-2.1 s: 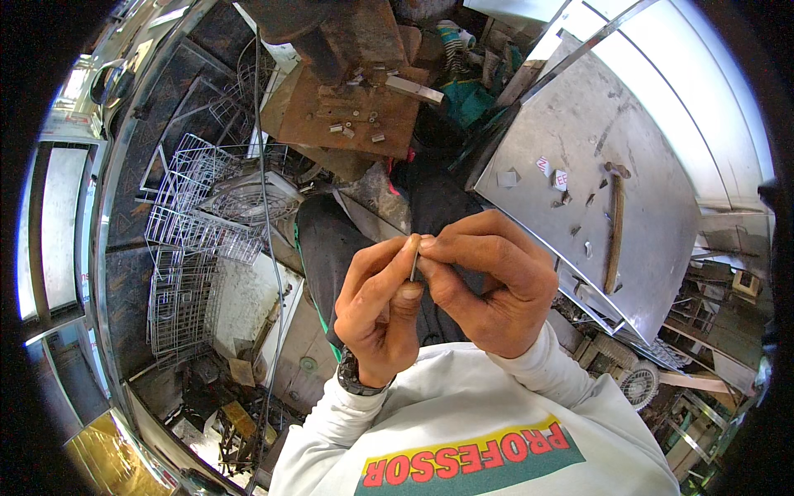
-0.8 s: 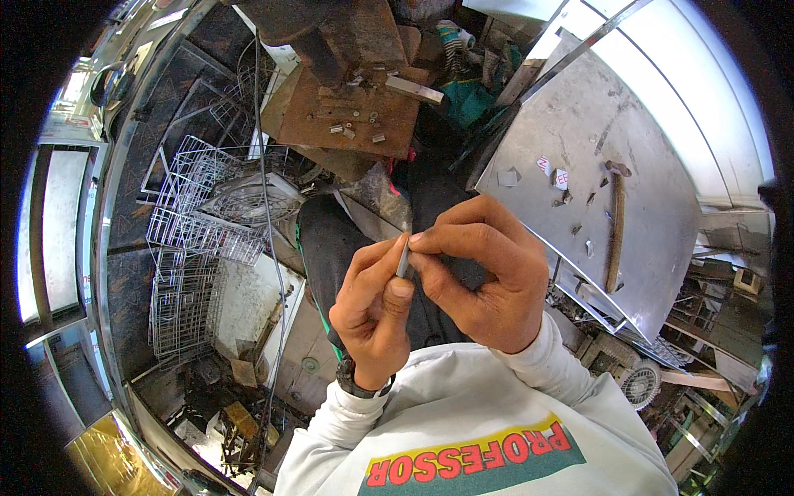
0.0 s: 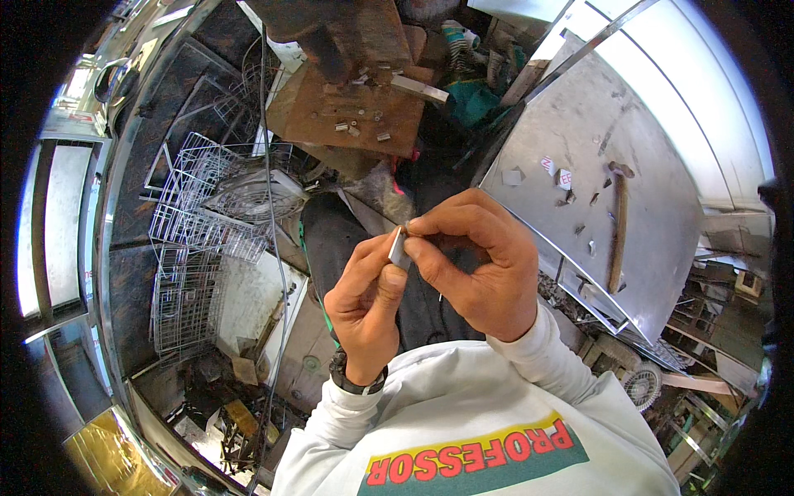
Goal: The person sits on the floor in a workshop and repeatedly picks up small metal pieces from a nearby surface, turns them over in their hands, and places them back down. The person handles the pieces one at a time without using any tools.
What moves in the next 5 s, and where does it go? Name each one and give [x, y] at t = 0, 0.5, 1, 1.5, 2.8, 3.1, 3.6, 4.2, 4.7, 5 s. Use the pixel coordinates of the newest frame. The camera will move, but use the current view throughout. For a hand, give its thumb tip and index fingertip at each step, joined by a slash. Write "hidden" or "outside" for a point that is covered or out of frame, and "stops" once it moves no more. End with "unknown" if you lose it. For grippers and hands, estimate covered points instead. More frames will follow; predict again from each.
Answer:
small square metal plate: [398, 248] [410, 252] [431, 256] hidden [512, 174] stops
small metal plate with red-printed film: [548, 166] [548, 166] [548, 166] [548, 166] [538, 170] [539, 173] [542, 180] [513, 201] [467, 233] [443, 255]
left hand: [396, 275]/[396, 237] [406, 275]/[411, 242] [403, 254]/[422, 234] [430, 227]/[444, 216] [435, 215]/[437, 210] [421, 218]/[424, 213] [411, 224]/[413, 217] [461, 239]/[463, 230] [461, 245]/[466, 218] [440, 275]/[449, 239]
right hand: [419, 246]/[421, 230] [424, 248]/[432, 234] [452, 261]/[452, 251] [469, 266]/[472, 254] [535, 175]/[539, 169] [529, 174]/[533, 168] [532, 182]/[538, 177] [530, 228]/[531, 218] [475, 250]/[475, 234] [464, 261]/[462, 241]

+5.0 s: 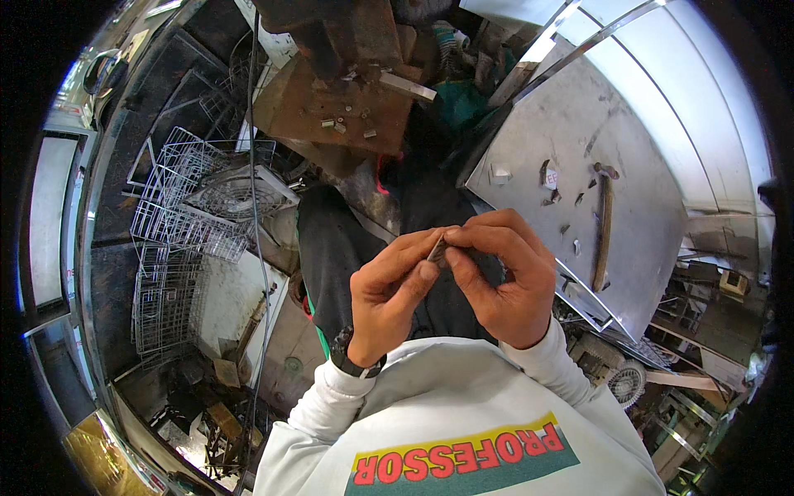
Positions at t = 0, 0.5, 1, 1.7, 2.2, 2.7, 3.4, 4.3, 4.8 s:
small metal plate with red-printed film: [437, 249] [431, 270] [432, 263] [434, 265] [438, 259] [436, 256] [443, 256] [491, 172] hidden
left hand: [431, 270]/[440, 234] [438, 294]/[439, 253] [439, 280]/[439, 246] [438, 281]/[438, 247] [436, 277]/[438, 245] [429, 281]/[433, 245] [434, 280]/[435, 249] [499, 173]/[493, 163] [466, 194]/[462, 184]
right hand: [456, 256]/[455, 236] [443, 271]/[448, 254] [447, 267]/[447, 247] [446, 270]/[447, 247] [449, 260]/[448, 247] [450, 250]/[455, 238] [454, 265]/[457, 250] [571, 217]/[576, 218] [549, 190]/[553, 168]

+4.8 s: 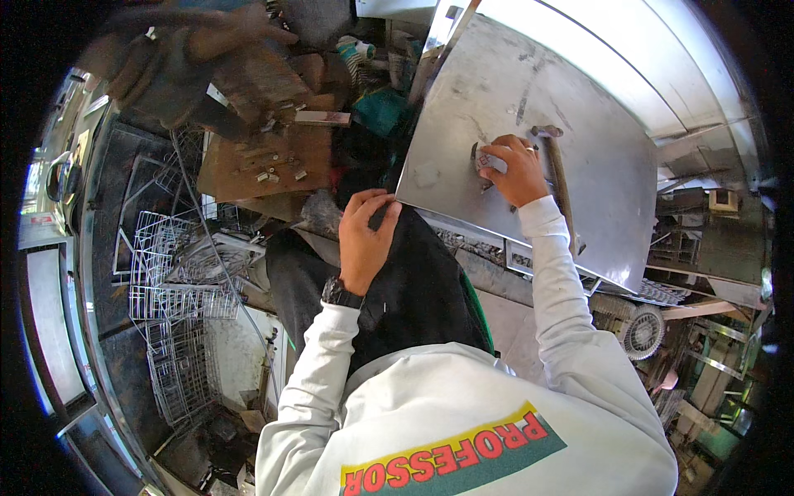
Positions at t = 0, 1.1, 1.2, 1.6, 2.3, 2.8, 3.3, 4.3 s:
small metal plate with red-printed film: [484, 160] [319, 277] [323, 277] [321, 288] [304, 325] [297, 347] [310, 338] [311, 338]
left hand: [396, 207]/[391, 198] [318, 285]/[316, 261] [322, 285]/[320, 261] [333, 301]/[326, 261] [353, 344]/[332, 289] [365, 353]/[340, 321] [371, 343]/[349, 314] [362, 338]/[339, 315]
right hand: [489, 171]/[486, 148] [441, 290]/[440, 261] [444, 289]/[442, 263] [427, 239]/[424, 266] [356, 314]/[340, 299] [352, 332]/[332, 322] [358, 323]/[341, 315] [349, 327]/[332, 318]

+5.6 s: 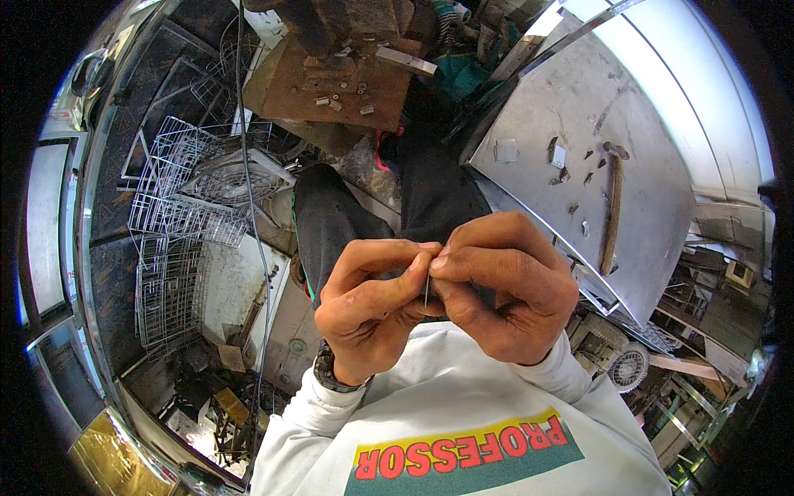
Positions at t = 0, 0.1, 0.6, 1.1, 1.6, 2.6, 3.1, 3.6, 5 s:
small metal plate with red-printed film: [427, 288] [427, 283] [418, 274] [419, 277] [413, 250] [501, 155] stops
small square metal plate: [558, 156] [558, 156] [558, 156] [558, 156] [558, 156] [560, 160] [560, 160] [464, 226] [454, 293]
left hand: [436, 292]/[436, 270] [437, 292]/[436, 268] [426, 316]/[413, 258] [432, 308]/[420, 258] [416, 286]/[411, 232] [505, 164]/[505, 141] [457, 181]/[452, 164] [451, 238]/[454, 193] [459, 320]/[456, 285]
right hand: [442, 282]/[440, 264] [442, 279]/[440, 260] [436, 275]/[441, 255] [434, 273]/[429, 259] [436, 256]/[438, 235] [596, 181]/[599, 175] [559, 168]/[567, 148] [479, 251]/[483, 212] [460, 291]/[471, 269]

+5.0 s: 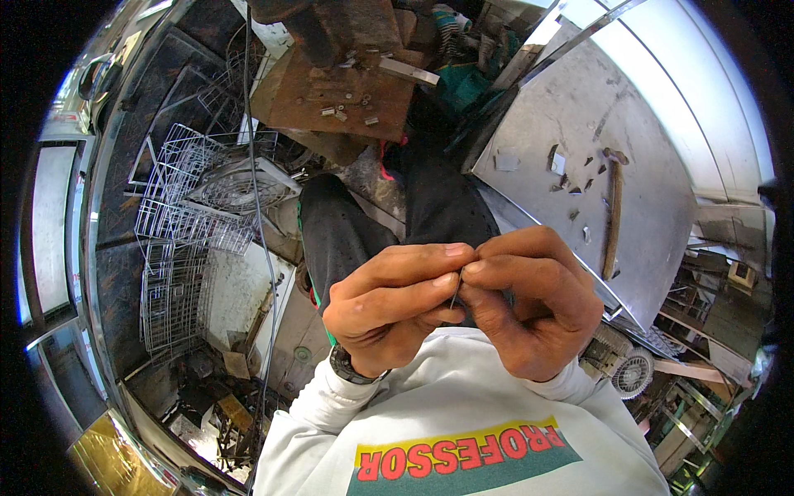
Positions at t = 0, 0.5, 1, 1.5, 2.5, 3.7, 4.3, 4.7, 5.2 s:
small square metal plate: [455, 294] [459, 287] [457, 282] [440, 268] [441, 254] [506, 172] [509, 164] stops
small square metal plate: [558, 164] [558, 164] [558, 164] [558, 164] [558, 164] [558, 164] [547, 184] [450, 236] [449, 278]
left hand: [460, 321]/[456, 286] [467, 314]/[463, 278] [469, 300]/[464, 272] [427, 302]/[426, 263] [427, 272]/[433, 242] [514, 173]/[510, 160] [485, 197]/[487, 184] [452, 267]/[446, 205] [453, 312]/[445, 266]
right hand: [461, 292]/[471, 270] [463, 287]/[476, 264] [472, 278]/[472, 260] [457, 273]/[465, 255] [458, 248]/[464, 230] [590, 184]/[596, 176] [536, 204]/[540, 170] [478, 250]/[485, 219] [461, 276]/[466, 256]

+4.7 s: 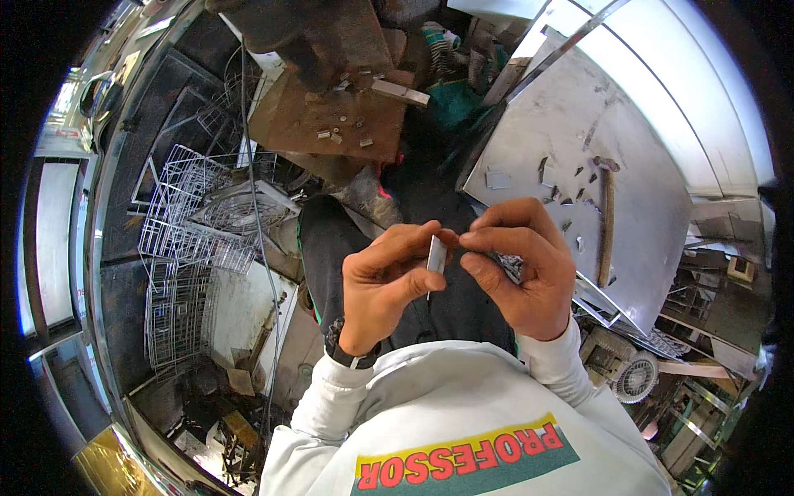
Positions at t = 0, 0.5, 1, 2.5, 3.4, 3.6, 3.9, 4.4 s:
small square metal plate: [437, 255] [432, 297] [439, 290] [434, 258] [468, 231] [473, 180] [495, 179] [511, 177]
left hand: [440, 285]/[433, 227] [441, 327]/[430, 286] [444, 306]/[444, 284] [413, 276]/[423, 253] [450, 220]/[456, 217] [495, 185]/[486, 175] [501, 183]/[498, 166] [471, 216]/[468, 205]
right hand: [465, 268]/[468, 239] [446, 294]/[447, 276] [455, 285]/[452, 271] [445, 255]/[452, 239] [492, 263]/[497, 256] [571, 222]/[573, 217] [576, 190]/[581, 179] [540, 203]/[541, 188]

